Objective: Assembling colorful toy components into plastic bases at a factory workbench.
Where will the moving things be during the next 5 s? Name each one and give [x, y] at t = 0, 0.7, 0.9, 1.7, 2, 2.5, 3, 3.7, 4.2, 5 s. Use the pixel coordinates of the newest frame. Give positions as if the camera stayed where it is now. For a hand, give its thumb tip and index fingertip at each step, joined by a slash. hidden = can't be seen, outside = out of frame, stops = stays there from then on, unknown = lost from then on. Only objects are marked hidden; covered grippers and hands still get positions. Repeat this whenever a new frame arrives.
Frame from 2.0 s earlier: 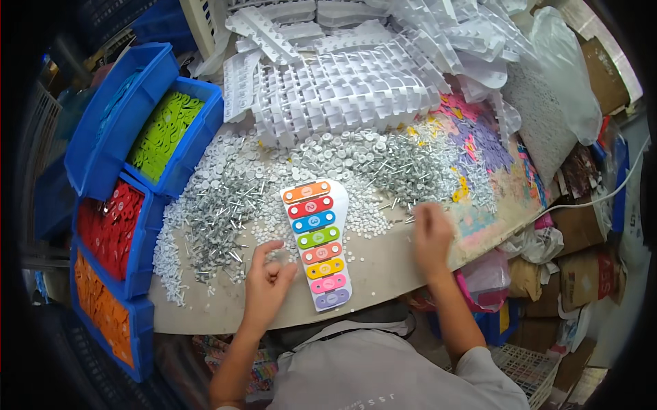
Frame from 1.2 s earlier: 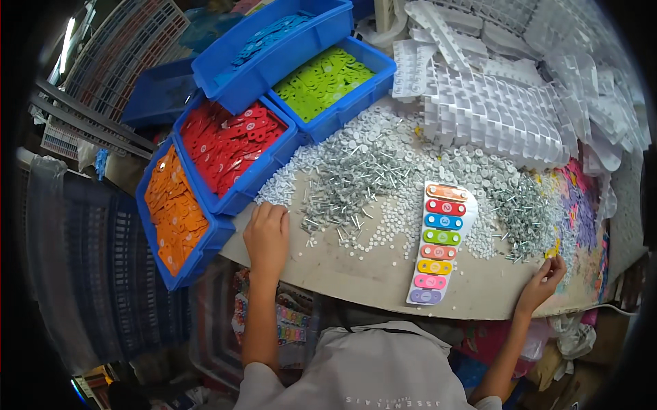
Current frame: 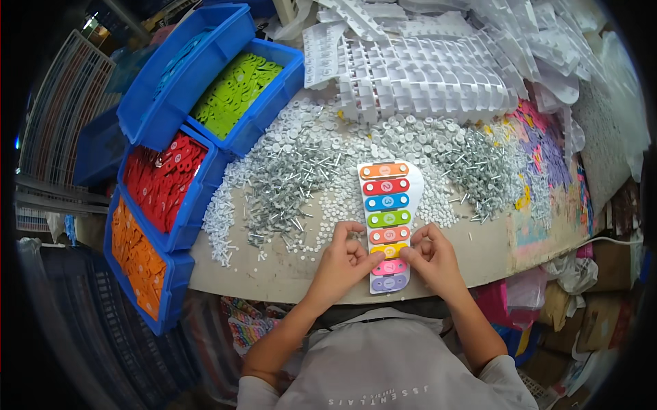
left hand: [378, 254]/[369, 237] [388, 248]/[376, 222] [378, 247]/[371, 225] [235, 247]/[234, 245] [233, 247]/[231, 245] [367, 279]/[370, 270] [382, 271]/[369, 246] [374, 270]/[368, 246] [290, 268]/[292, 265] [231, 254]/[226, 253]
right hand: [405, 250]/[415, 244] [405, 247]/[407, 244] [429, 240]/[431, 234] [533, 214]/[534, 211] [521, 221]/[521, 218] [410, 273]/[412, 271] [403, 267]/[410, 266] [424, 253]/[424, 256] [543, 230]/[545, 231] [410, 288]/[406, 284]

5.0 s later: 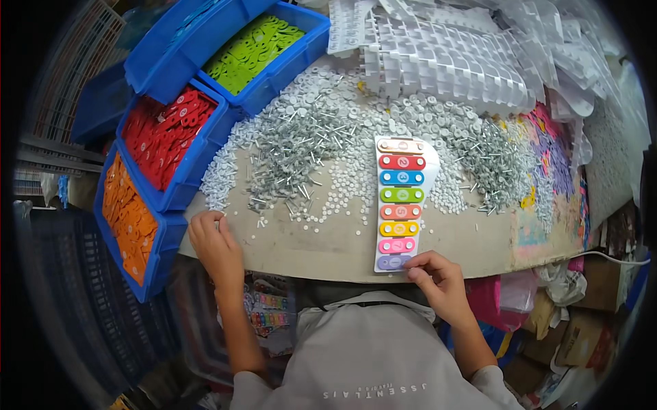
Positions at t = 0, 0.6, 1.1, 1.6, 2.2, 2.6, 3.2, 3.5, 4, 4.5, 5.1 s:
toy xylophone with colorful keys: [401, 202] [402, 202] [408, 198] [399, 212] [272, 302] [278, 282] hidden hidden hidden hidden hidden
white plastic xylophone base: [398, 8] [398, 8] [398, 8] [398, 8] [398, 8] [398, 8] [398, 8] [398, 8] outside [435, 55] [386, 208]
left hand: [226, 220]/[221, 218] [380, 271]/[384, 265] [399, 258]/[381, 222] [397, 296]/[371, 239] [274, 304]/[273, 306] [287, 283]/[287, 286] [267, 271]/[268, 276] [339, 253]/[334, 260] [335, 245]/[331, 250] [342, 228]/[329, 206] [375, 222]/[359, 202]
right hand: [412, 270]/[408, 266] [412, 266]/[413, 262] [412, 256]/[411, 244] [405, 290]/[407, 272] [371, 240]/[373, 242] [375, 238]/[377, 241] [358, 250]/[361, 248] [429, 103]/[431, 90] [375, 20]/outside [437, 154]/[433, 137] [446, 215]/[441, 213]

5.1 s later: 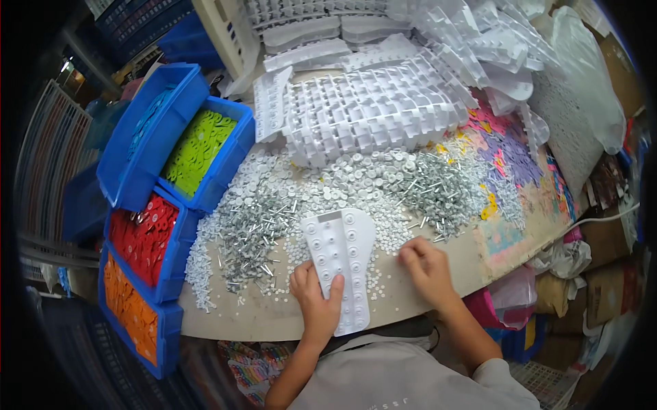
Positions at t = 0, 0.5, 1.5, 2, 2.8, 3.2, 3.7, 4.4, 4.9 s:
left hand: [341, 278]/[322, 264] [305, 248]/[295, 236] [314, 219]/[310, 217] [344, 226]/[339, 224] [289, 208]/[286, 205] [308, 226]/[308, 214] [349, 260]/[344, 254] [357, 272]/[355, 268] [347, 266]/[348, 258]
right hand: [405, 255]/[401, 254] [431, 240]/[426, 232] [351, 218]/[350, 214] [410, 216]/[409, 211] [405, 221]/[399, 214] [360, 249]/[359, 243] [419, 226]/[416, 219] [399, 248]/[397, 244] [386, 261]/[385, 256]

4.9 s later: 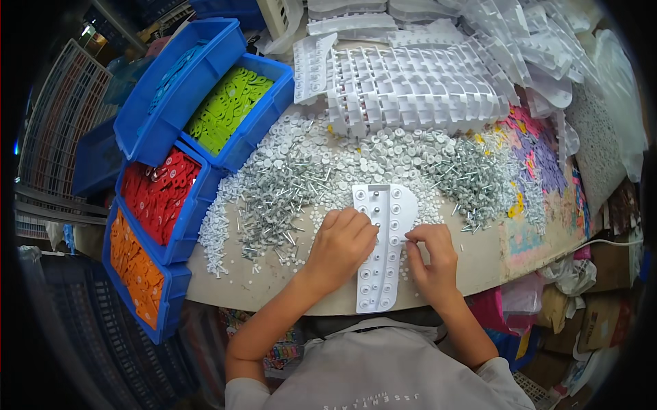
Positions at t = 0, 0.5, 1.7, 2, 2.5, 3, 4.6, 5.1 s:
left hand: [372, 244]/[374, 236] [330, 179]/[326, 178] [378, 268]/[376, 263] [381, 282]/[381, 273] [297, 260]/[292, 257] [314, 275]/[314, 270] [367, 202]/[362, 201] [375, 185]/[367, 184]
right hand: [412, 243]/[413, 238] [395, 256]/[401, 248] [455, 216]/[452, 208] [454, 217]/[453, 213] [391, 285]/[388, 278] [387, 290]/[381, 285] [415, 184]/[417, 176] [416, 182]/[418, 177]

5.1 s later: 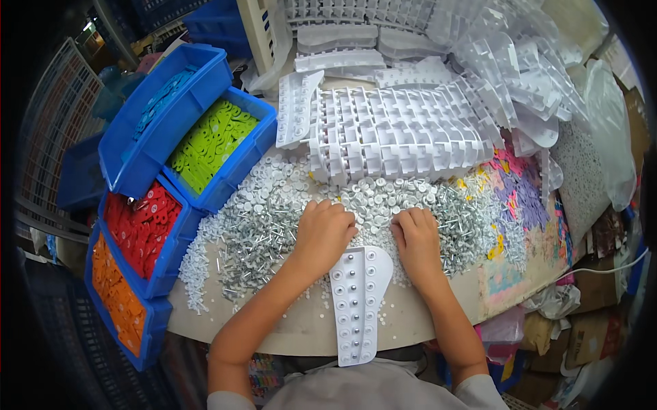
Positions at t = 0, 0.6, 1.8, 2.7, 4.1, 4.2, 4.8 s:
left hand: [354, 231]/[347, 229] [354, 229]/[347, 228] [337, 259]/[335, 255] [338, 243]/[339, 235] [340, 273]/[334, 271] [332, 254]/[326, 253] [323, 239]/[319, 235]
right hand: [396, 227]/[398, 223] [379, 258]/[378, 254] [374, 259]/[375, 252] [379, 258]/[380, 254] [376, 276]/[377, 270] [376, 275]/[377, 270] [403, 233]/[403, 228]

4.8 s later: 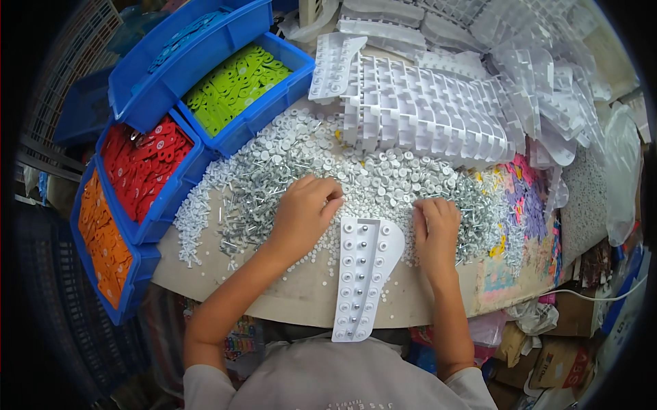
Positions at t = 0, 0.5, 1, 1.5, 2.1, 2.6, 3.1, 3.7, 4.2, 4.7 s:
left hand: [339, 203]/[335, 198] [348, 267]/[348, 263] [348, 268]/[347, 260] [345, 269]/[350, 258] [337, 214]/[340, 210] [347, 192]/[345, 190] [350, 281]/[351, 276] [345, 283]/[347, 276] [342, 206]/[337, 204] [342, 173]/[340, 169]
right hand: [418, 213]/[418, 207] [417, 211]/[419, 208] [387, 265]/[386, 262] [381, 267]/[383, 260] [392, 257]/[393, 252] [401, 212]/[403, 206] [386, 282]/[387, 278] [380, 281]/[383, 276] [380, 285]/[377, 278] [403, 259]/[404, 255]

